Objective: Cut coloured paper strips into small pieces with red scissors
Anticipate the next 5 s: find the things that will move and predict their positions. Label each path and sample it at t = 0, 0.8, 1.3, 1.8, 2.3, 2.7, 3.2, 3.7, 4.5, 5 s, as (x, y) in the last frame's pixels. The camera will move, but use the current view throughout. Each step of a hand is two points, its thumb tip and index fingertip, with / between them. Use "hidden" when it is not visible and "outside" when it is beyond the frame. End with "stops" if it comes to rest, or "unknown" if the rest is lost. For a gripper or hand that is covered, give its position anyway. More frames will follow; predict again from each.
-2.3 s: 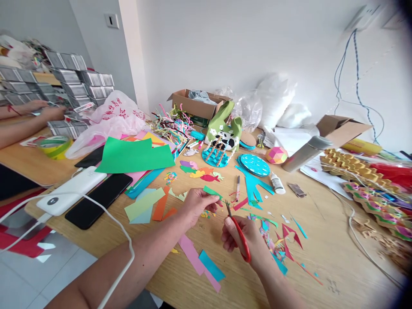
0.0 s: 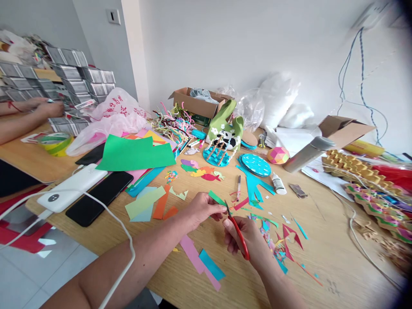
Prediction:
small green paper strip: (218, 199) (219, 198) (219, 198) (222, 198) (224, 197) (225, 199) (227, 199) (229, 202) (232, 205) (234, 209)

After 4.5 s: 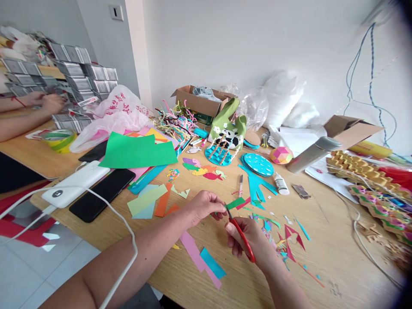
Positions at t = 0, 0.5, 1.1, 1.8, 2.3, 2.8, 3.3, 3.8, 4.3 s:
small green paper strip: (234, 204) (236, 208) (237, 212) (236, 214) (231, 212) (228, 209) stops

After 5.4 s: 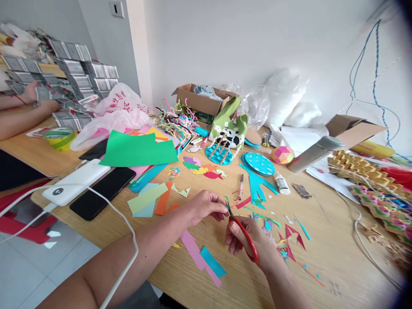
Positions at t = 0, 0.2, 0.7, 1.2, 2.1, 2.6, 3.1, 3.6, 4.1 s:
small green paper strip: (228, 205) (228, 205) (229, 204) (225, 196) (225, 209) (226, 214) stops
left hand: (230, 211)/(226, 210) (230, 211)/(227, 211) (231, 210)/(228, 208) (226, 199)/(223, 201) (227, 203)/(225, 204) (230, 209)/(228, 209) stops

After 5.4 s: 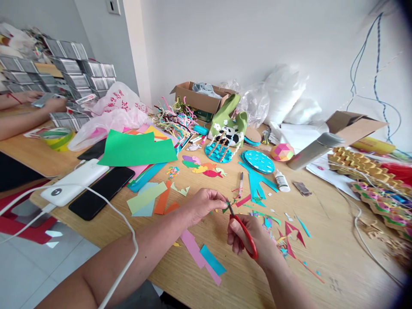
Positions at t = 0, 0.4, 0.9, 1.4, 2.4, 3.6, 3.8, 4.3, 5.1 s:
red-handled scissors: (243, 227) (243, 228) (243, 228) (243, 228) (255, 220) (259, 221) (265, 218) (249, 221) (257, 221)
small green paper strip: (226, 208) (227, 206) (228, 204) (226, 204) (230, 209) (222, 214) (215, 193) (226, 201) (233, 213)
left hand: (229, 206)/(227, 206) (229, 206)/(227, 206) (230, 207)/(228, 207) (229, 206)/(227, 206) (231, 209)/(229, 211) (230, 216)/(228, 210) (221, 193)/(218, 188) (232, 207)/(226, 202) (231, 216)/(229, 215)
right hand: (225, 221)/(231, 235) (227, 219)/(230, 236) (227, 220)/(230, 237) (226, 219)/(231, 237) (234, 207)/(241, 212) (237, 207)/(241, 210) (242, 204)/(244, 208) (227, 214)/(234, 212) (237, 209)/(243, 212)

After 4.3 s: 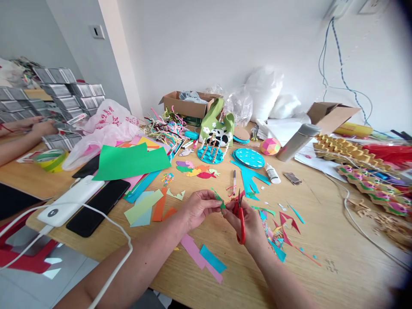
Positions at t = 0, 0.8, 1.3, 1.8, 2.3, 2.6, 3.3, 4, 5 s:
red-handled scissors: (241, 215) (248, 214) (237, 221) (228, 223) (231, 223) stops
small green paper strip: (218, 199) (226, 209) (212, 185) (212, 187) (215, 192) stops
left hand: (223, 204)/(218, 200) (224, 213)/(223, 212) (212, 191)/(210, 189) (215, 194)/(211, 192) (219, 200)/(215, 198) (219, 200)/(214, 200) (220, 201)/(216, 203) stops
right hand: (220, 212)/(227, 209) (228, 205)/(235, 207) (224, 210)/(222, 225) (212, 215)/(217, 233) (215, 212)/(218, 228) (215, 212)/(218, 228) (217, 210)/(220, 226) (218, 208)/(221, 225) (216, 212)/(221, 226)

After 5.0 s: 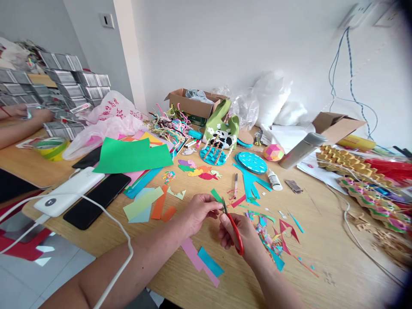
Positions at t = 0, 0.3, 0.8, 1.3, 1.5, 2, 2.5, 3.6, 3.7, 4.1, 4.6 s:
small green paper strip: (217, 197) (217, 197) (218, 197) (218, 197) (218, 198) (222, 197) (223, 198) (227, 201) (227, 200) (228, 202) (229, 206)

